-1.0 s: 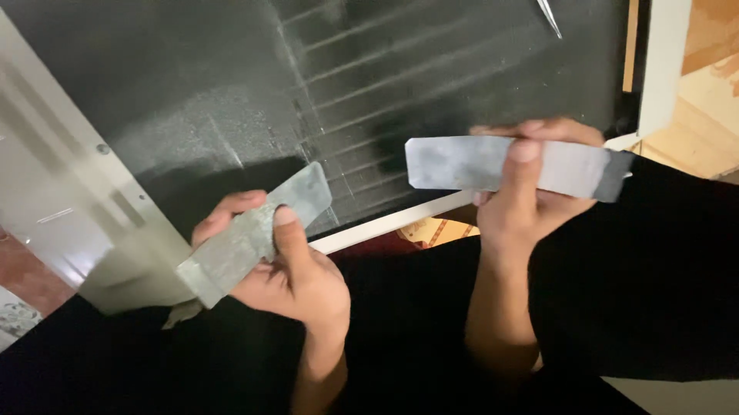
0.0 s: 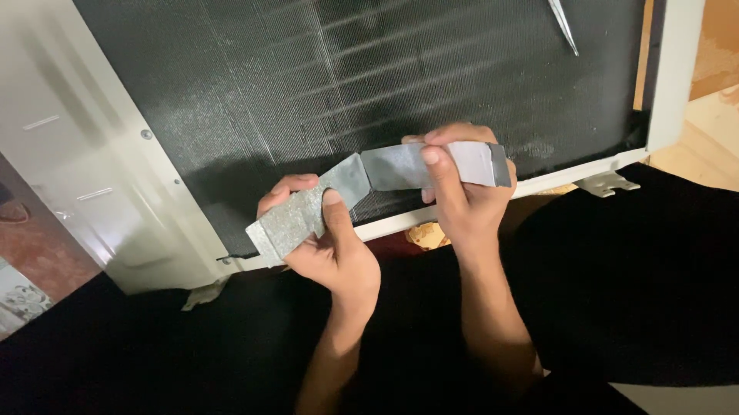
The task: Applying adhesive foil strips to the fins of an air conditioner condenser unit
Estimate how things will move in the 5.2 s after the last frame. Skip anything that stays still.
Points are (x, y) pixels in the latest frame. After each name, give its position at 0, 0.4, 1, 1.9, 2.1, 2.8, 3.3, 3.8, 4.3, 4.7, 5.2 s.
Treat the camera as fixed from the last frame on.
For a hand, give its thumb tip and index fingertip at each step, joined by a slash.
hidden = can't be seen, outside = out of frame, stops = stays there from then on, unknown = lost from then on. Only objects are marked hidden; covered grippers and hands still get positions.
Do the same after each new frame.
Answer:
metal strip with white tape wrap: (435, 165) (436, 164) (436, 162) (440, 158) (451, 156) (443, 154) stops
right hand: (427, 152)/(437, 141) (429, 151)/(440, 140) (429, 149)/(441, 138) (433, 146)/(445, 137) (448, 140)/(462, 130) (431, 144)/(452, 131) (422, 148)/(453, 133) stops

